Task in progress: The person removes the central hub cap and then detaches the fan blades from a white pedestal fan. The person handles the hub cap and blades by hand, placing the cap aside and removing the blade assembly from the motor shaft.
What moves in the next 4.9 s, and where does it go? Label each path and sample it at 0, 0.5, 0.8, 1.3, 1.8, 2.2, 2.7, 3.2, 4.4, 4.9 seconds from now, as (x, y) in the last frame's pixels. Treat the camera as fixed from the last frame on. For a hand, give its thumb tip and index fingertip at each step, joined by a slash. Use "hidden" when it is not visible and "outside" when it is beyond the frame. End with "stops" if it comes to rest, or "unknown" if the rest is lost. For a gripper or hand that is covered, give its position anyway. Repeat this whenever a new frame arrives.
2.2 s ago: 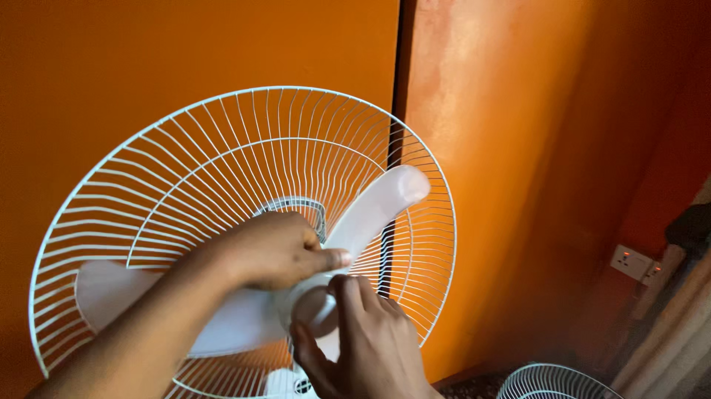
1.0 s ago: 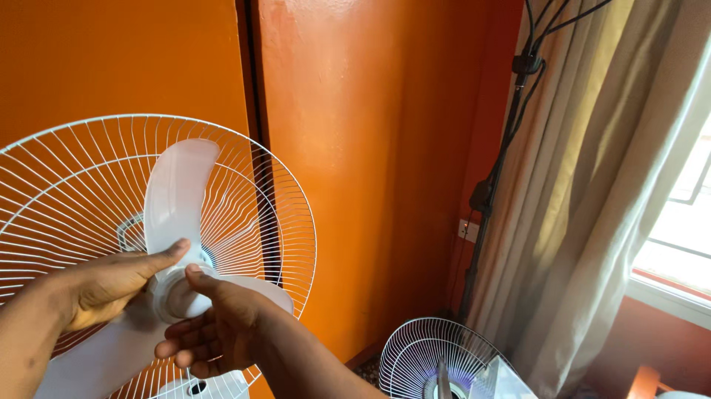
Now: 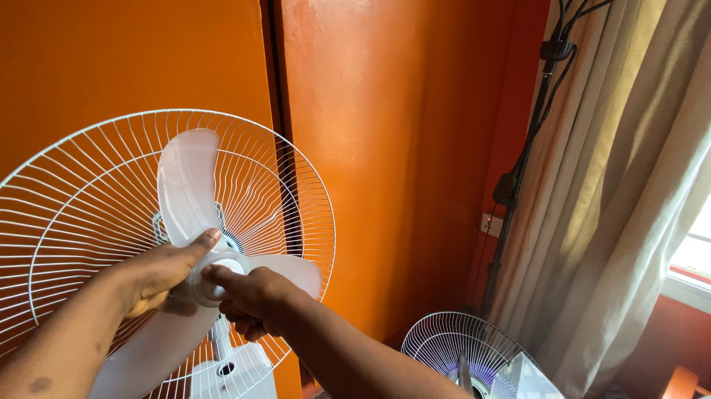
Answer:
left hand: (213, 229)/(217, 263) (216, 228)/(227, 258) (211, 224)/(231, 253) (216, 227)/(221, 250) (212, 223)/(218, 245) (210, 222)/(212, 243) (216, 227)/(226, 250) (216, 233)/(227, 253) (229, 238)/(224, 261) (226, 237)/(228, 263)
right hand: (204, 267)/(227, 312) (189, 292)/(240, 287) (199, 292)/(246, 283) (199, 288)/(247, 290) (199, 281)/(244, 283) (226, 247)/(218, 316) (232, 251)/(217, 304) (224, 262)/(228, 308) (209, 272)/(246, 311) (209, 282)/(238, 307)

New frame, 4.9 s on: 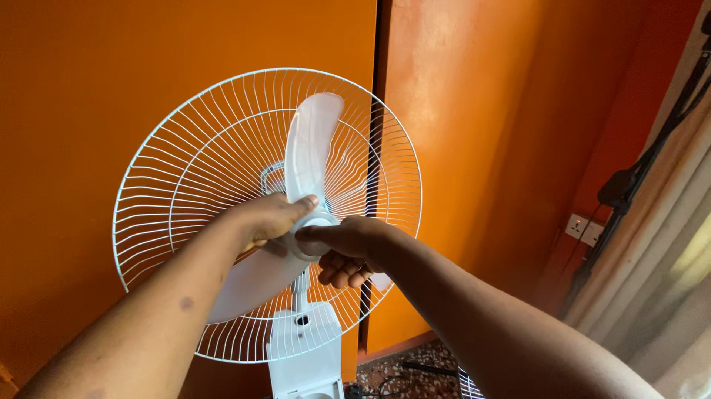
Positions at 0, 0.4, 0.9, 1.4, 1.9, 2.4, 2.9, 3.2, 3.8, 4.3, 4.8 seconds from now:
white round hub cap: (315, 237) (313, 241) (317, 236) (314, 236) (318, 237) (327, 224) (335, 221) (336, 226) (325, 226) stops
translucent white three-blade fan rotor: (311, 233) (309, 237) (313, 232) (310, 232) (312, 232) (321, 222) (329, 218) (329, 222) (319, 222) (315, 215) (312, 220)
left hand: (315, 198)/(311, 223) (319, 201)/(305, 223) (319, 195)/(302, 220) (318, 195)/(303, 220) (325, 200)/(306, 216) (322, 190)/(314, 220) (328, 189)/(320, 233) (326, 188)/(319, 222) (326, 187)/(317, 219) (321, 187)/(320, 218) (315, 187)/(310, 210)
right hand: (300, 238)/(320, 266) (298, 240)/(329, 273) (301, 241)/(328, 262) (301, 226)/(324, 263) (311, 226)/(312, 257) (309, 216)/(346, 238) (313, 213)/(351, 219) (313, 219)/(346, 220) (309, 238)/(340, 219) (307, 239)/(330, 222) (305, 222)/(335, 218)

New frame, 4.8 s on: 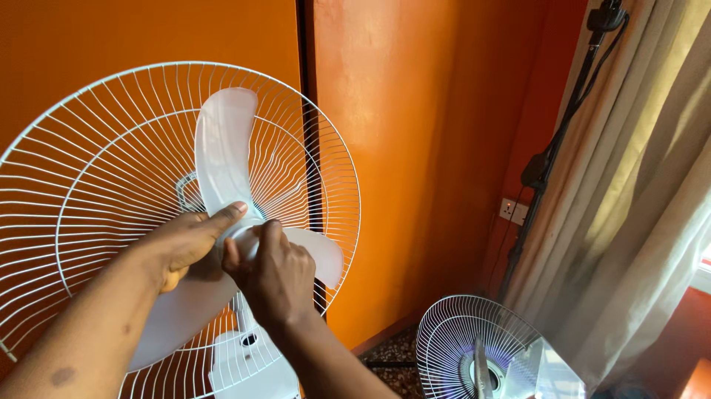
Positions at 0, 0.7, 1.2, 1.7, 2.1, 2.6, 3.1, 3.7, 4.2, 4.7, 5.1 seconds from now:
white round hub cap: (248, 244) (256, 245) (241, 251) (240, 254) (253, 244) (241, 254) (248, 255) (241, 259) (243, 261) stops
translucent white three-blade fan rotor: (242, 238) (246, 240) (235, 245) (232, 248) (246, 238) (239, 247) (241, 248) (234, 253) (234, 252) (236, 257) (237, 257)
left hand: (239, 204)/(241, 228) (233, 211)/(240, 242) (231, 208)/(238, 255) (231, 214)/(239, 246) (226, 213)/(240, 239) (233, 214)/(242, 249) (233, 213)/(244, 249) (227, 216)/(236, 253) (237, 230)/(225, 258) (217, 218)/(229, 255) (224, 220)/(227, 259)
right hand: (227, 243)/(262, 234) (240, 229)/(275, 243) (223, 272)/(278, 253) (214, 266)/(269, 264) (236, 229)/(265, 281) (234, 273)/(254, 231) (268, 227)/(267, 286) (231, 278)/(260, 249) (256, 235)/(250, 294) (235, 291)/(267, 264) (261, 242)/(240, 303)

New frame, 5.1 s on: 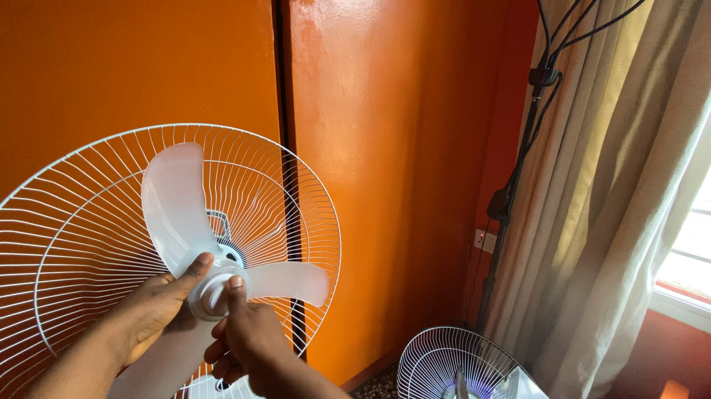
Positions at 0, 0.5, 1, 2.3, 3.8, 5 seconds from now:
left hand: (204, 255)/(207, 292) (210, 253)/(219, 287) (213, 253)/(216, 287) (231, 261)/(230, 277) (229, 261)/(225, 276) (230, 261)/(222, 280)
right hand: (238, 275)/(217, 334) (216, 333)/(235, 280) (237, 272)/(222, 332) (220, 317)/(252, 271) (241, 277)/(249, 309) (224, 317)/(226, 283)

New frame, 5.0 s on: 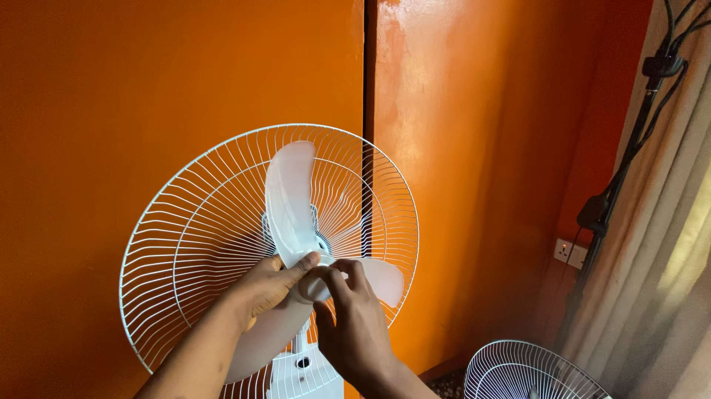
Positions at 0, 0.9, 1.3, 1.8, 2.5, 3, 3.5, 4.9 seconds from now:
left hand: (315, 254)/(302, 270) (307, 250)/(300, 269) (308, 245)/(299, 270) (307, 248)/(313, 272) (305, 249)/(310, 268) (304, 250)/(310, 267) (304, 249)/(308, 262) (311, 250)/(316, 265)
right hand: (314, 307)/(318, 274) (313, 277)/(347, 263) (308, 299)/(312, 265) (318, 306)/(298, 289) (305, 285)/(332, 278) (304, 285)/(337, 272) (302, 283)/(330, 260) (301, 296)/(301, 270)

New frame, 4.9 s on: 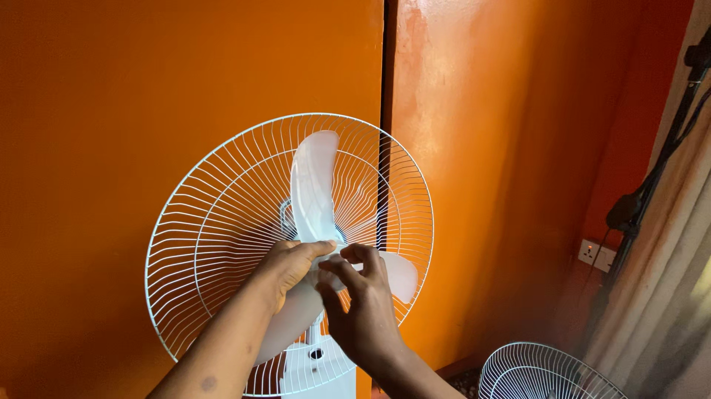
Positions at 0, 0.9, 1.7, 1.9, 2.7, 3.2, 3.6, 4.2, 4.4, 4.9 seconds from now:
right hand: (323, 289)/(324, 264) (330, 296)/(324, 269) (345, 259)/(343, 296) (332, 274)/(349, 273) (325, 282)/(335, 263) (328, 311)/(339, 292) (319, 309)/(328, 269) (340, 264)/(339, 303) (341, 254)/(332, 301) (320, 277)/(346, 302)

